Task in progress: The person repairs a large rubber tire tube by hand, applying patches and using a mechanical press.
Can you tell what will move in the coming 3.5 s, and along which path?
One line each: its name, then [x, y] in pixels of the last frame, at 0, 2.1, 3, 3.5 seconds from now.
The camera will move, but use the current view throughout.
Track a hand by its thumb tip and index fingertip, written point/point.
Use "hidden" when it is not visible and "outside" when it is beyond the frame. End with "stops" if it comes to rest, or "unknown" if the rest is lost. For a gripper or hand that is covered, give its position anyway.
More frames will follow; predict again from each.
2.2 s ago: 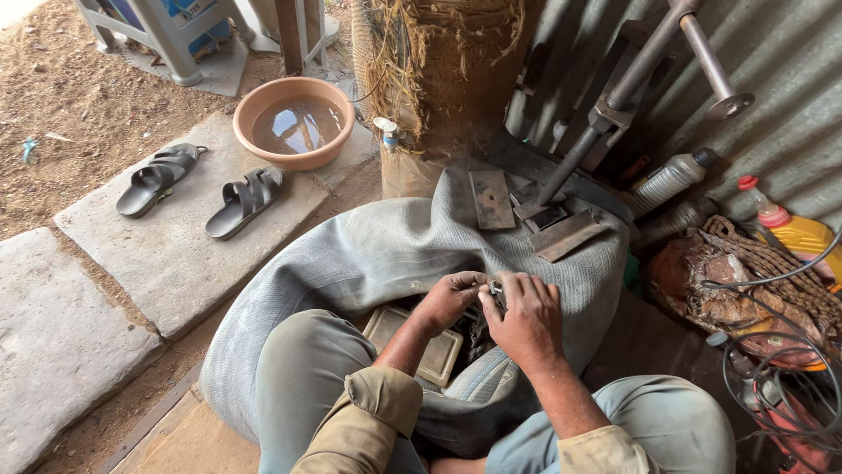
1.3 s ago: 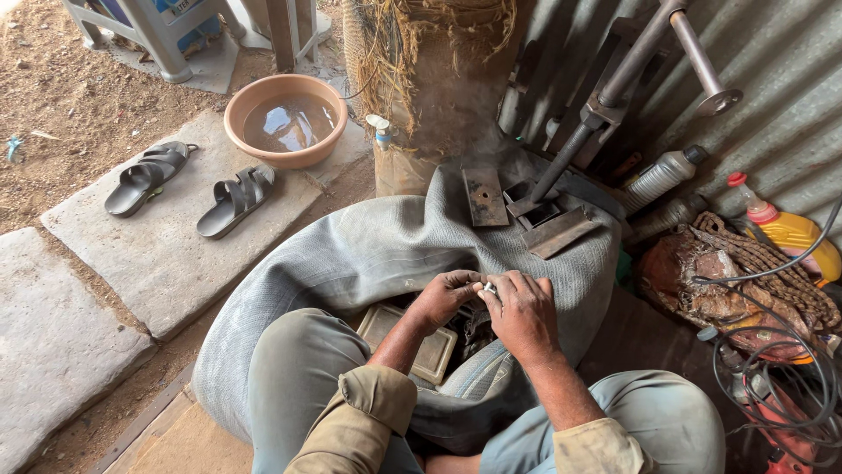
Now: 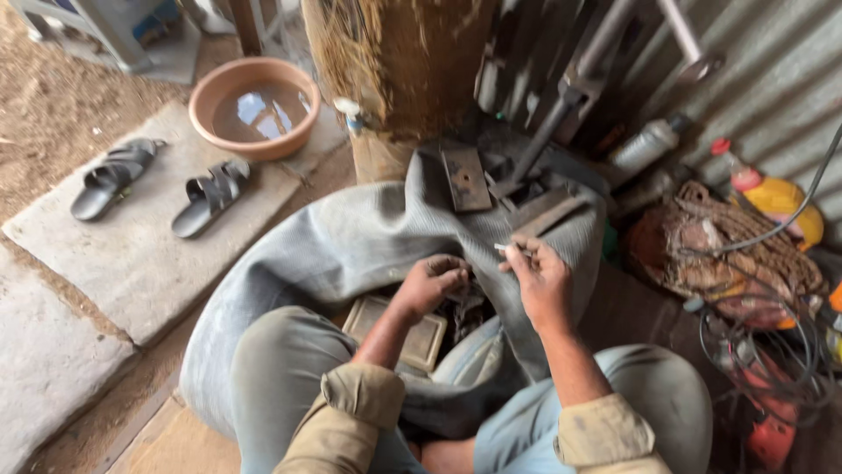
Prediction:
brass valve stem: hidden [443, 282] [428, 252] [427, 254]
left hand: [462, 270]/[469, 265] [446, 322]/[434, 320] [431, 260]/[448, 282] [433, 264]/[452, 279]

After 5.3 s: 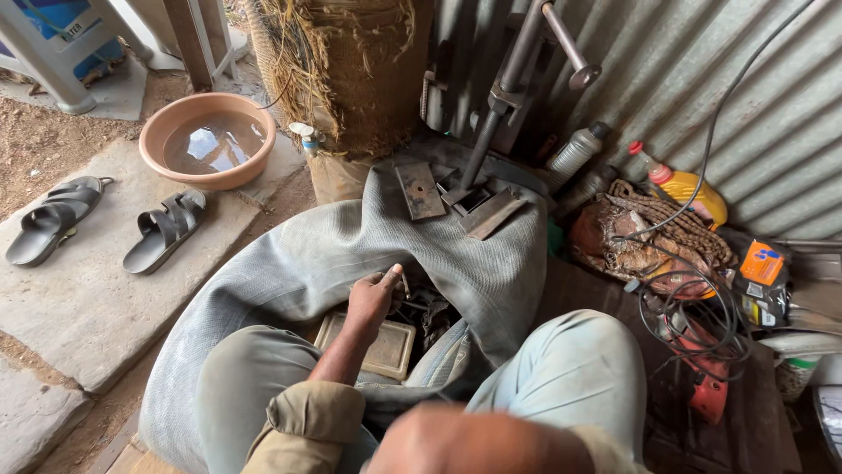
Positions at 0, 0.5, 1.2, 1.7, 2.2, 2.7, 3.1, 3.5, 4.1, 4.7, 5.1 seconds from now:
flat metal plate with hole: [420, 190] [420, 190] [420, 190] [422, 178] [424, 195] [419, 230] [411, 280] [403, 355] hidden hidden hidden
angled metal plate: [493, 213] [493, 213] [507, 211] [530, 207] [515, 218] [512, 230] [522, 238] [465, 344] hidden hidden hidden
left hand: [399, 266]/[402, 287] [416, 267]/[405, 275] [409, 230]/[401, 235] [424, 196]/[401, 203] [425, 200]/[418, 211] [424, 237]/[400, 242] [397, 286]/[400, 288] [399, 351]/[388, 356] [386, 326]/[381, 330] [413, 306]/[407, 318] [419, 299]/[405, 309]
right hand: outside [506, 216]/[514, 220] [509, 218]/[506, 228] [539, 216]/[537, 226] [520, 232]/[524, 243] [516, 246]/[522, 252] [544, 241]/[538, 245] [505, 321]/[498, 327] [449, 293]/[448, 302] [415, 292]/[406, 311] [399, 268]/[402, 274]

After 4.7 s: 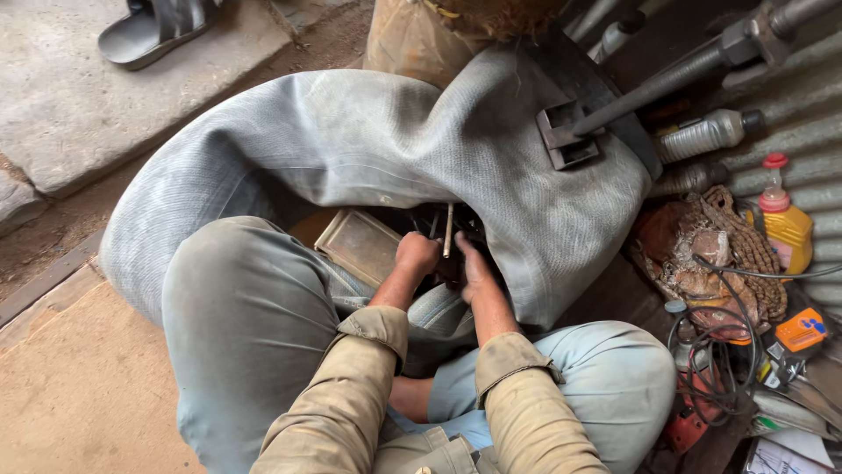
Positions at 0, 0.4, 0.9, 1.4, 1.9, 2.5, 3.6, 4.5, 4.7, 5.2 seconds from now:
dirty brown rag: hidden hidden hidden hidden [439, 291] [429, 278] [463, 299] [485, 273] [526, 292] [548, 261]
left hand: [443, 240]/[429, 247] [451, 234]/[429, 236] [434, 236]/[418, 233] [433, 256]/[414, 251] [462, 261]/[457, 271] [421, 224]/[421, 230] [467, 279]/[462, 258] [492, 234]/[492, 237] [579, 332]/[555, 292] [544, 257]/[547, 230]
right hand: [457, 229]/[436, 243] [452, 198]/[449, 203] [450, 239]/[452, 238] [448, 282]/[447, 282] [440, 281]/[432, 281] [444, 265]/[405, 257] [413, 394]/[436, 381] [443, 320]/[429, 322] [538, 280]/[484, 262] [550, 261]/[497, 230]

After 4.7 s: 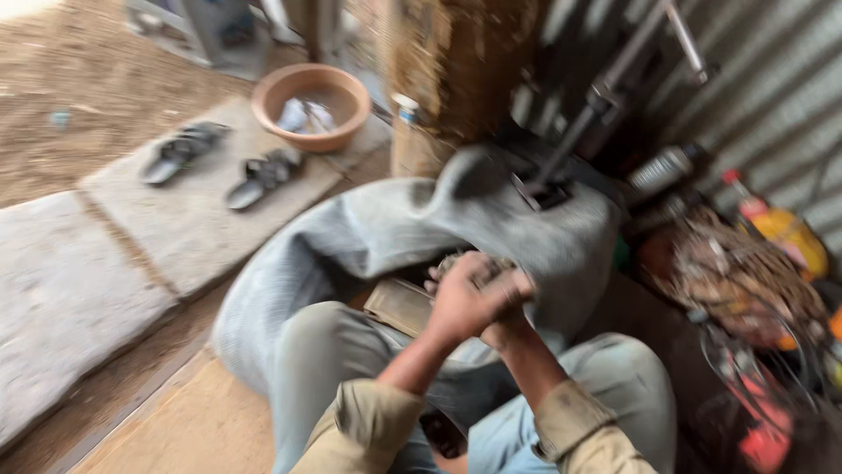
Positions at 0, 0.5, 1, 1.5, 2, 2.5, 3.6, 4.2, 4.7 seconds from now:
dirty brown rag: [482, 271] [496, 247] [475, 218] [510, 221] [492, 229] [473, 237] [461, 219] [444, 283] [434, 228]
left hand: [513, 279]/[499, 263] [490, 244]/[486, 225] [448, 214]/[469, 221] [417, 197]/[485, 196] [449, 224]/[512, 226] [433, 212]/[466, 200] [386, 192]/[461, 175] [378, 198]/[422, 175] [429, 214]/[436, 215]
right hand: [495, 265]/[453, 263] [495, 245]/[457, 237] [468, 256]/[466, 223] [515, 240]/[506, 220] [499, 227]/[501, 218] [465, 242]/[467, 224] [455, 231]/[455, 212] [444, 272]/[436, 258] [461, 277]/[456, 268]

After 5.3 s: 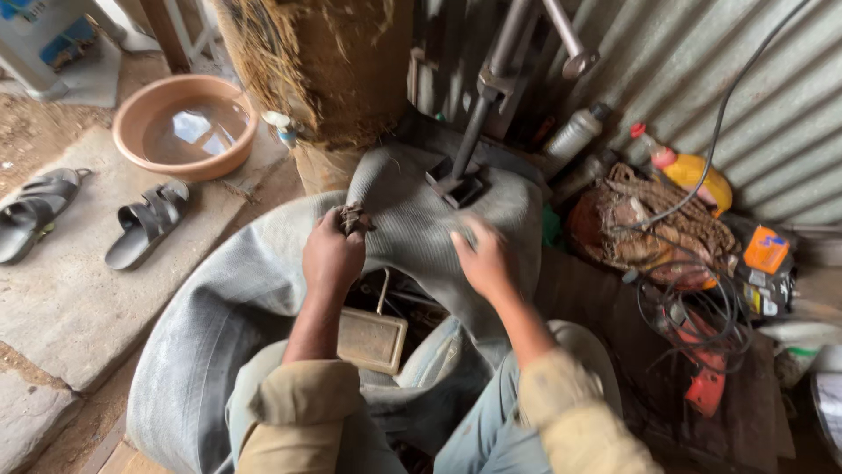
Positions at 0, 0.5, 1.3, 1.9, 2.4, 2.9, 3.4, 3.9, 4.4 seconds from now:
dirty brown rag: [353, 220] [355, 219] [389, 255] [427, 279] [433, 274] [459, 265] [402, 259] [423, 282] [432, 278]
left hand: [362, 217]/[353, 210] [367, 220]/[354, 213] [388, 236]/[384, 240] [429, 254]/[438, 258] [421, 265]/[417, 261] [413, 245]/[409, 248] [393, 237]/[402, 229] [413, 249]/[425, 256] [437, 277]/[432, 264]
right hand: [455, 230]/[464, 215] [449, 239]/[464, 222] [425, 295]/[433, 259] [414, 313]/[430, 259] [420, 304]/[443, 248] [467, 278]/[461, 252] [416, 308]/[416, 276] [412, 317]/[429, 258] [420, 311]/[438, 255]

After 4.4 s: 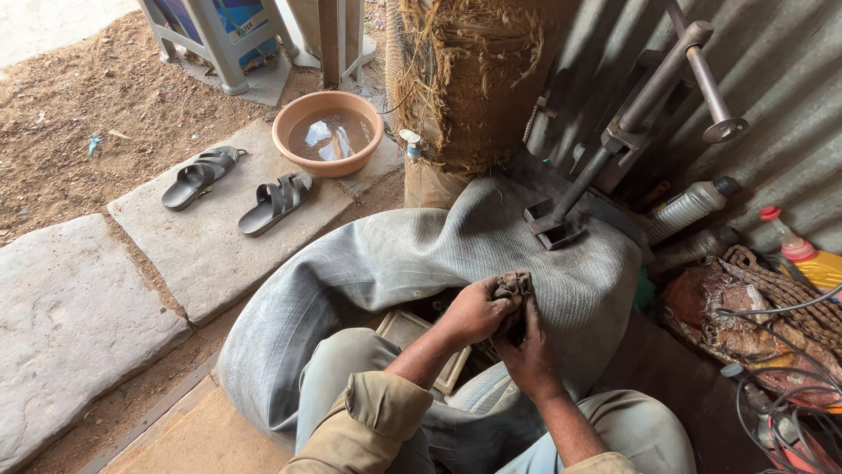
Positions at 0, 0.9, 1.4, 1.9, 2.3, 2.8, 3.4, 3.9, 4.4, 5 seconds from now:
dirty brown rag: [513, 300] [488, 281] [516, 310] [475, 270] [484, 289] [498, 308] [457, 272] [471, 281] [503, 310] [508, 316]
left hand: [519, 300]/[515, 288] [455, 239]/[489, 235] [528, 314]/[518, 288] [477, 262]/[478, 254] [489, 253]/[484, 267] [510, 292]/[508, 289] [466, 246]/[463, 246] [481, 260]/[475, 260] [506, 294]/[503, 289] [515, 293]/[517, 290]
right hand: [494, 328]/[524, 280] [491, 314]/[468, 317] [535, 303]/[508, 294] [527, 305]/[510, 295] [515, 311]/[499, 303] [526, 311]/[515, 294] [623, 286]/[570, 301] [565, 293]/[534, 282] [518, 309]/[515, 292] [527, 323]/[531, 267]

